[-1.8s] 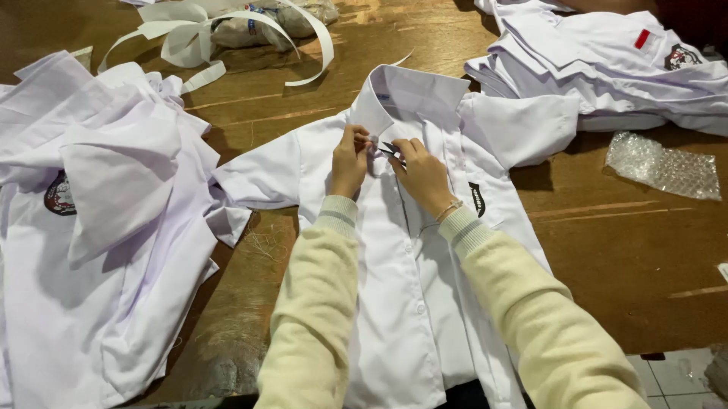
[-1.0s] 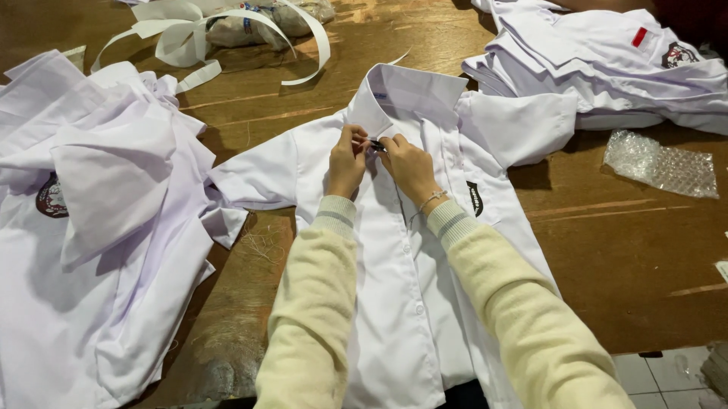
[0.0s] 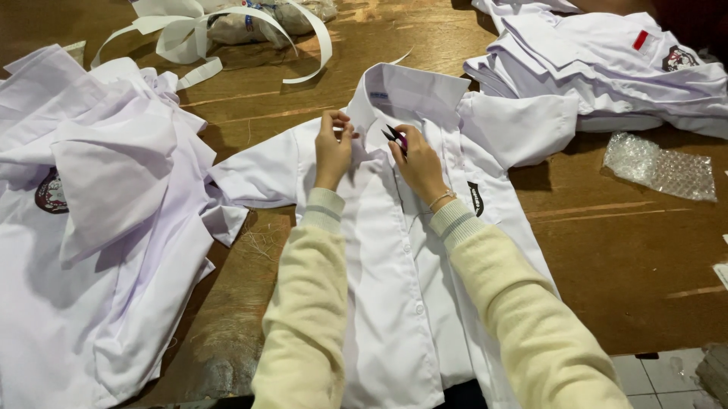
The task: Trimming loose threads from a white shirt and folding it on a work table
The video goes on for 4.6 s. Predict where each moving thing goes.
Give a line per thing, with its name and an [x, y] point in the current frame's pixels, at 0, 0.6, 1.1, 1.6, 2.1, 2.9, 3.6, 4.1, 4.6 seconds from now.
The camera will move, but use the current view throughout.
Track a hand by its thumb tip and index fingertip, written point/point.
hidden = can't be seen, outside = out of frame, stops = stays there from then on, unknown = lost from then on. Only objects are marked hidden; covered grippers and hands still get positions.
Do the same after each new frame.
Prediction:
black and purple thread snips: [398, 140] [401, 139] [402, 140] [402, 139] [412, 133] [468, 130] [415, 164] [460, 145] [544, 131]
left hand: [348, 127]/[346, 119] [247, 210]/[241, 195] [247, 213]/[241, 210] [240, 215]/[240, 201] [256, 185]/[257, 157] [367, 155]/[337, 127] [391, 117]/[393, 130] [366, 143]/[363, 148] [342, 127]/[346, 133]
right hand: [389, 141]/[396, 130] [392, 139]/[399, 129] [393, 139]/[399, 129] [393, 140]/[399, 130] [403, 130]/[409, 123] [451, 152]/[476, 134] [399, 192]/[403, 169] [440, 177]/[451, 153] [509, 147]/[534, 135]

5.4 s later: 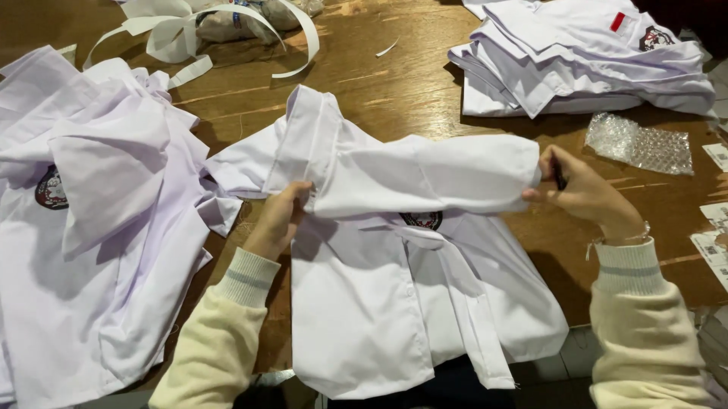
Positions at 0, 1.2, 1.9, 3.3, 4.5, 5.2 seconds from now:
white short-sleeved uniform shirt: [404, 229] [404, 213] [404, 213] [394, 215] stops
black and purple thread snips: [559, 175] [566, 118] [570, 187] [576, 208] stops
left hand: [310, 185]/[314, 186] [390, 111]/[358, 72] [358, 163]/[358, 140] [377, 333]/[344, 321] [405, 278]/[410, 252] [306, 233]/[298, 210]
right hand: [530, 201]/[546, 182] [539, 121]/[562, 121] [562, 190]/[579, 185] [404, 309]/[394, 273] [377, 248]/[382, 224] [332, 204]/[325, 193]

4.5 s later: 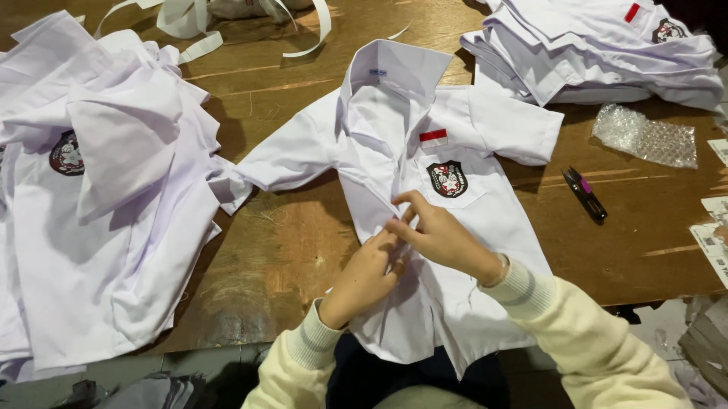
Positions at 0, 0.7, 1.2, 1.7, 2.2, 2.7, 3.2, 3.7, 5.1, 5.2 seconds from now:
left hand: [412, 257]/[417, 232] [314, 213]/[306, 190] [241, 208]/[234, 217] [234, 195]/[232, 181] [331, 208]/[335, 165] [322, 121]/[323, 112] [288, 133]/[297, 116] [281, 149]/[276, 119] [364, 128]/[340, 87] [363, 129]/[347, 82]
right hand: [386, 227]/[391, 205] [340, 185]/[334, 174] [377, 166]/[381, 132] [379, 175]/[385, 136] [378, 172]/[381, 135] [362, 165]/[353, 162] [361, 144]/[358, 148] [346, 180]/[341, 181] [426, 114]/[428, 87] [414, 122]/[407, 84]

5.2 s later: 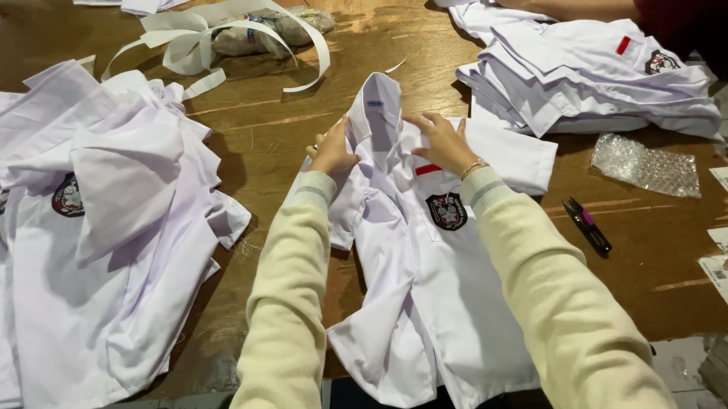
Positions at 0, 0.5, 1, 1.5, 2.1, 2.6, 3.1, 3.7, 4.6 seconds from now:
white short-sleeved uniform shirt: [414, 227] [409, 229] [416, 234] [420, 244] [418, 247] [420, 252] [421, 252] [420, 250] [421, 246]
left hand: [361, 160]/[344, 115] [361, 144]/[352, 124] [366, 198]/[370, 197] [399, 220]/[391, 232] [379, 202]/[381, 198] [395, 188]/[394, 187] [352, 180]/[356, 181] [358, 143]/[355, 144] [228, 147]/[229, 149]
right hand: [411, 153]/[403, 117] [394, 141]/[408, 139] [484, 165]/[481, 164] [465, 213]/[501, 191] [427, 191]/[429, 187] [423, 198]/[430, 199] [427, 198]/[429, 193] [428, 206]/[429, 200] [448, 192]/[450, 178]

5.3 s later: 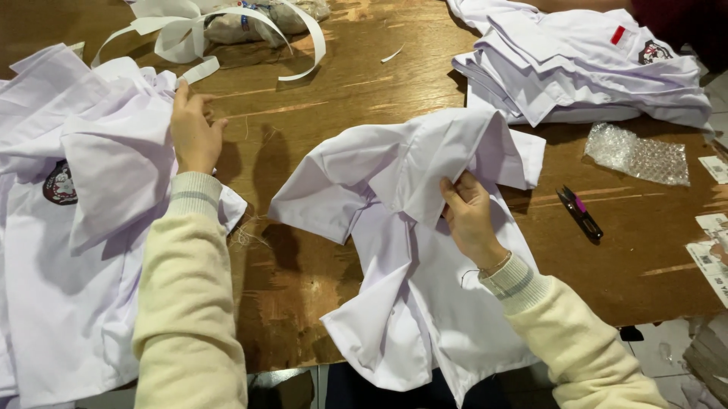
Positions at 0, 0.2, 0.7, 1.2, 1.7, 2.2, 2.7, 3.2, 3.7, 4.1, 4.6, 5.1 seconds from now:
left hand: [222, 123]/[212, 101] [227, 118]/[219, 116] [244, 103]/[236, 104] [439, 198]/[427, 167] [423, 180]/[415, 181] [231, 111]/[235, 115] [218, 116]/[209, 97] [233, 113]/[229, 82] [423, 203]/[422, 154] [397, 191]/[400, 187] [387, 221]/[380, 226] [368, 180]/[385, 187]
right hand: [445, 181]/[446, 168] [442, 182]/[443, 169] [441, 182]/[437, 173] [443, 193]/[437, 189] [435, 191]/[426, 183] [440, 187]/[431, 181] [438, 186]/[430, 188] [427, 195]/[423, 194] [402, 225]/[401, 225] [421, 208]/[418, 198] [444, 200]/[439, 177] [396, 229]/[390, 216]

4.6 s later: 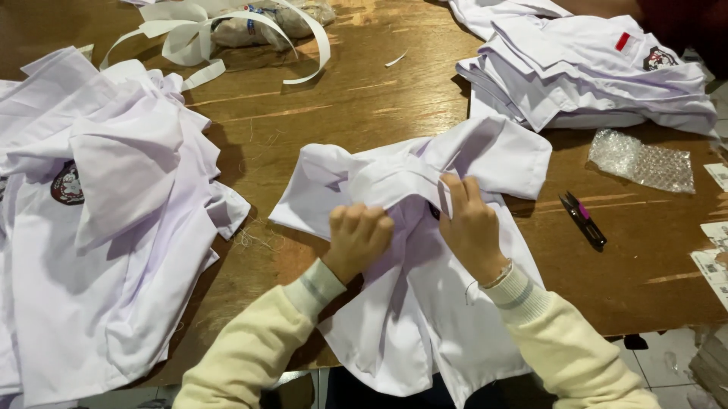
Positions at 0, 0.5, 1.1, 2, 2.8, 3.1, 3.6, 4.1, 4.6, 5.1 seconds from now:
white short-sleeved uniform shirt: [416, 242] [419, 243] [421, 237] [411, 227] [407, 229] stops
left hand: [392, 222]/[385, 226] [374, 180]/[390, 188] [327, 158]/[350, 161] [378, 167]/[381, 160] [339, 364]/[339, 329] [350, 305]/[342, 319] [341, 133]/[334, 135] [386, 148]/[378, 147] [392, 153]/[379, 151] [386, 150]/[380, 152]
right hand: [449, 201]/[445, 178] [401, 229]/[396, 217] [487, 143]/[483, 132] [496, 147]/[526, 104] [441, 280]/[463, 286] [417, 310]/[431, 310] [423, 144]/[429, 145] [392, 156]/[399, 142] [396, 154]/[395, 147] [392, 158]/[402, 141]

